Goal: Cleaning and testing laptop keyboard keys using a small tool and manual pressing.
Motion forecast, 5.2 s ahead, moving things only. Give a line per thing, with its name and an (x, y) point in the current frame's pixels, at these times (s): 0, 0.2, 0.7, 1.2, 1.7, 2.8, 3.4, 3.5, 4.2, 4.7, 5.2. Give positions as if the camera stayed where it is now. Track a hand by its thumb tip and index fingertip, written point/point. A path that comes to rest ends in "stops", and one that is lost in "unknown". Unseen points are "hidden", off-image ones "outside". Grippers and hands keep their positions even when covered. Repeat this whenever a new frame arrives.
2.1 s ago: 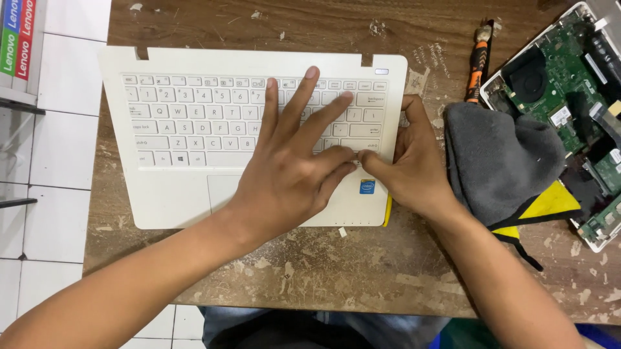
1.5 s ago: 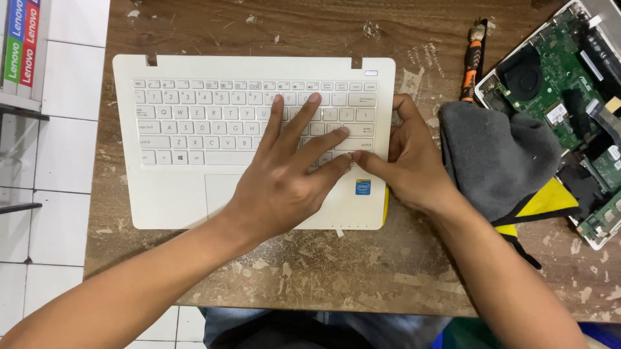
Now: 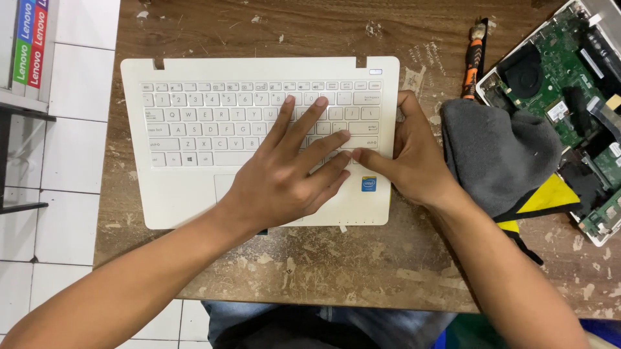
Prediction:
right hand: (353, 153)/(375, 107) (353, 152)/(375, 108) (361, 151)/(376, 105) (357, 156)/(373, 103) (356, 154)/(371, 103) (358, 155)/(370, 99) (355, 153)/(370, 98) (358, 155)/(372, 104) (374, 148)/(377, 107) stops

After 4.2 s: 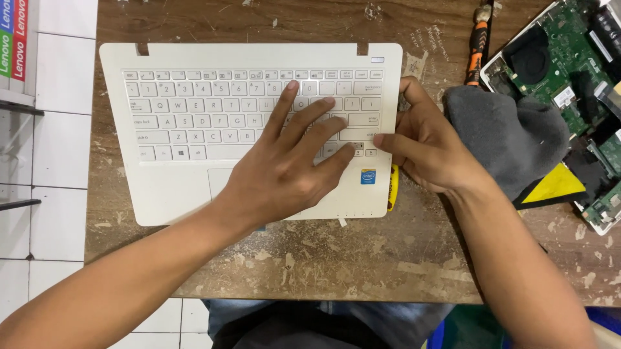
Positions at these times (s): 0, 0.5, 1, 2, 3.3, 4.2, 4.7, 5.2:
right hand: (374, 139)/(376, 96) (374, 141)/(375, 98) (372, 140)/(375, 98) (356, 146)/(375, 98) (359, 147)/(369, 92) (359, 143)/(367, 88) stops

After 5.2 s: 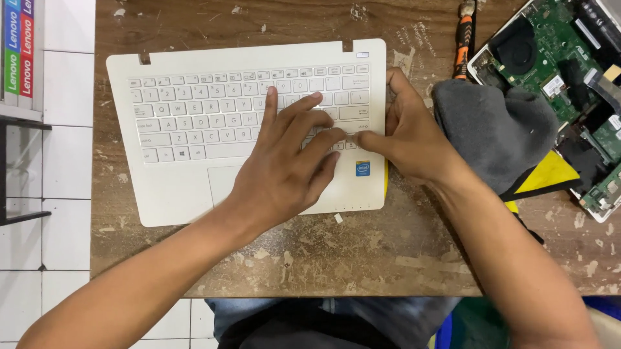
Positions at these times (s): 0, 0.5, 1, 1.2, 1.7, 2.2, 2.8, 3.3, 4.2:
black tweezers: (474, 32) (474, 32) (474, 32) (474, 32) (474, 32) (474, 32) (474, 32) (442, 27) (475, 35)
left hand: (338, 151)/(341, 135) (334, 157)/(344, 140) (337, 154)/(342, 130) (339, 155)/(343, 135) (337, 155)/(341, 136) (336, 160)/(338, 141) (334, 158)/(340, 139) (336, 162)/(343, 138) (337, 164)/(345, 139)
right hand: (353, 137)/(358, 84) (357, 134)/(361, 86) (353, 136)/(359, 84) (353, 136)/(359, 84) (354, 126)/(359, 90) (369, 121)/(360, 90) (469, 41)/(460, 35) (440, 54)/(443, 59) (457, 75)/(464, 26)

